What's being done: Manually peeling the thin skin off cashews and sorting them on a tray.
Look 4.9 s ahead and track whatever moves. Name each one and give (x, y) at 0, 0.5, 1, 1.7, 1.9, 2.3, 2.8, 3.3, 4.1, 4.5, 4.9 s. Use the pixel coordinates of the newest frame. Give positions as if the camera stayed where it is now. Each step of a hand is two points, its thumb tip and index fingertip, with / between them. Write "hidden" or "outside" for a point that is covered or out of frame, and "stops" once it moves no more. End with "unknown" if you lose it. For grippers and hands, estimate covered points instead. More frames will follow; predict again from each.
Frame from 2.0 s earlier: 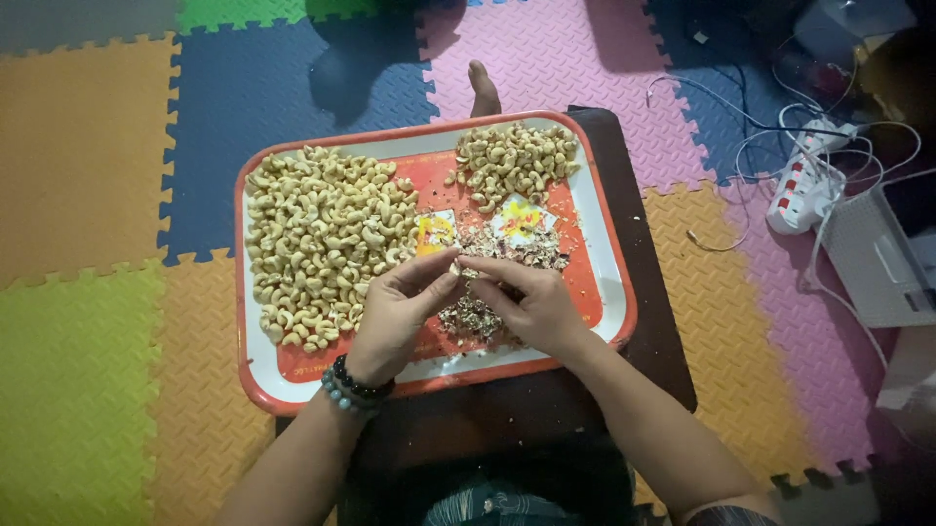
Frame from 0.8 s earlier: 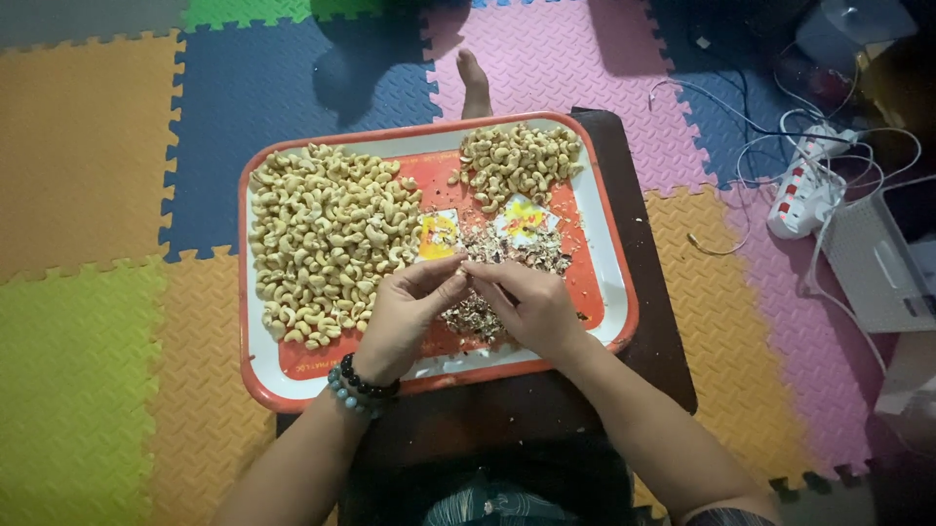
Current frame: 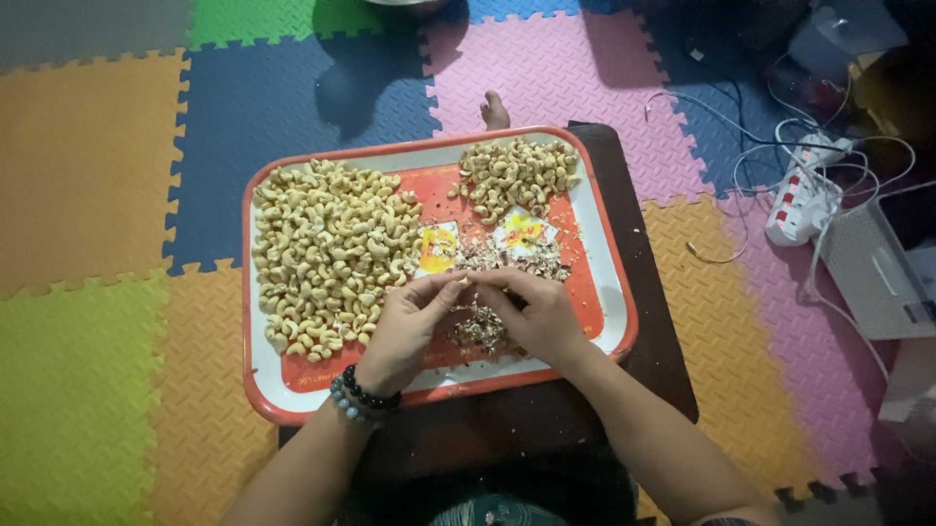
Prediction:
left hand: (455, 283)/(467, 275) (399, 209)/(398, 193) (461, 206)/(466, 203) (460, 282)/(457, 269) (457, 282)/(455, 262) (459, 288)/(460, 266) (461, 293)/(463, 275) (459, 288)/(460, 273) stops
right hand: (483, 286)/(472, 277) (489, 276)/(481, 270) (516, 256)/(501, 231) (481, 285)/(466, 269) (479, 289)/(466, 269) (479, 290)/(466, 271) (475, 290)/(467, 280) (481, 285)/(469, 262) (479, 288)/(467, 275) (484, 280)/(471, 268) (481, 286)/(468, 264)

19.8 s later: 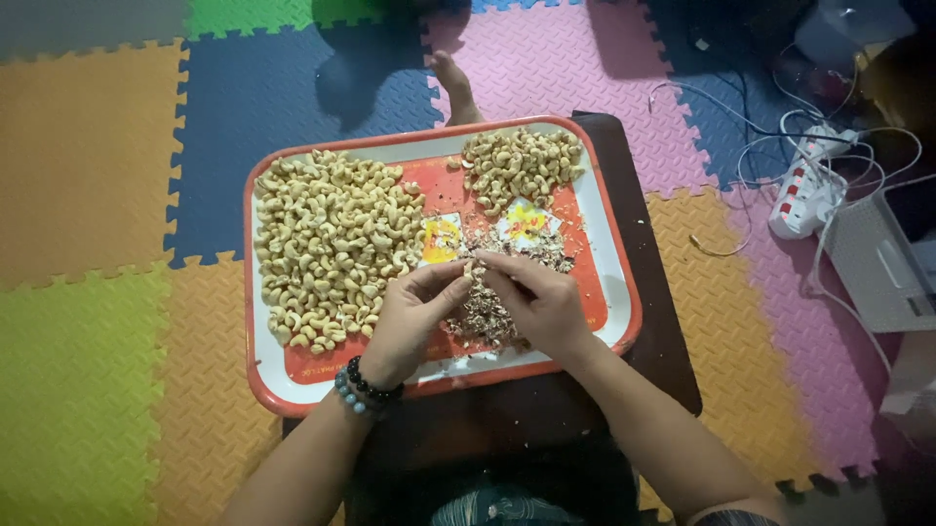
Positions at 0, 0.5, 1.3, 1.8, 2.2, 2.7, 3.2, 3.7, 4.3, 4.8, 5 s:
cashew nut: (453, 162) (453, 162) (474, 216) (488, 250) (477, 268) (468, 271) (473, 268) (471, 269) stops
left hand: (469, 283)/(469, 267) (466, 294)/(474, 277) (448, 170)/(451, 173) (479, 256)/(480, 244) (472, 278)/(470, 257) (468, 288)/(467, 270) (468, 281)/(471, 274) (465, 279)/(467, 268) (461, 271)/(461, 258) (459, 274)/(464, 263) (459, 274)/(464, 266)
right hand: (490, 274)/(479, 256) (504, 266)/(501, 257) (531, 244)/(524, 233) (501, 273)/(490, 245) (489, 283)/(475, 258) (483, 284)/(468, 264) (488, 283)/(478, 260) (487, 284)/(476, 264) (482, 286)/(473, 271) stops

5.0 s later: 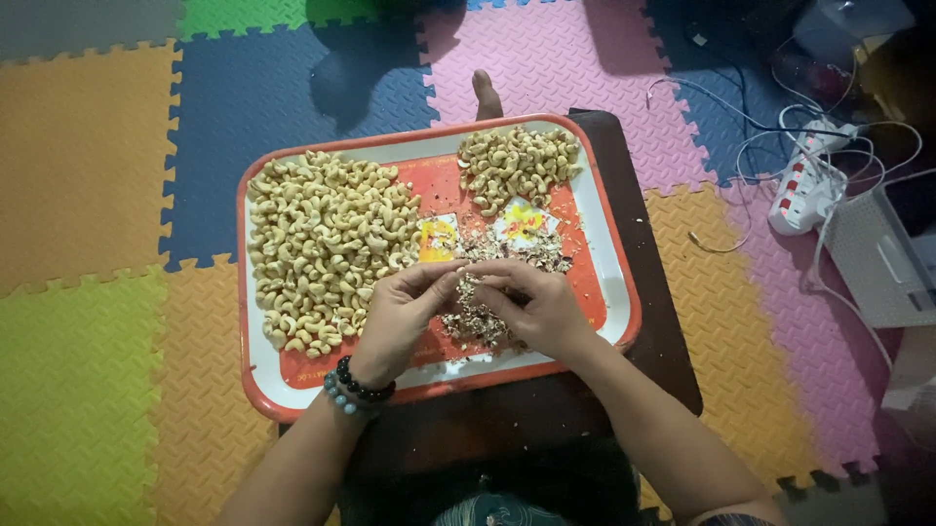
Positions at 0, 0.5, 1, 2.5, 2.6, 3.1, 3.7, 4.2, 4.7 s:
cashew nut: hidden hidden hidden (474, 260) (468, 273) (460, 275) stops
left hand: (456, 275)/(462, 266) (458, 276)/(467, 274) (447, 266)/(458, 271) (483, 273)/(475, 248) (479, 285)/(475, 260) (465, 286)/(459, 269) stops
right hand: (482, 292)/(470, 269) (482, 279)/(461, 268) (493, 269)/(484, 246) (493, 271)/(481, 251) (485, 278)/(471, 261) (479, 285)/(465, 266) (478, 286)/(466, 266) (480, 280)/(466, 267) (475, 288)/(461, 272)

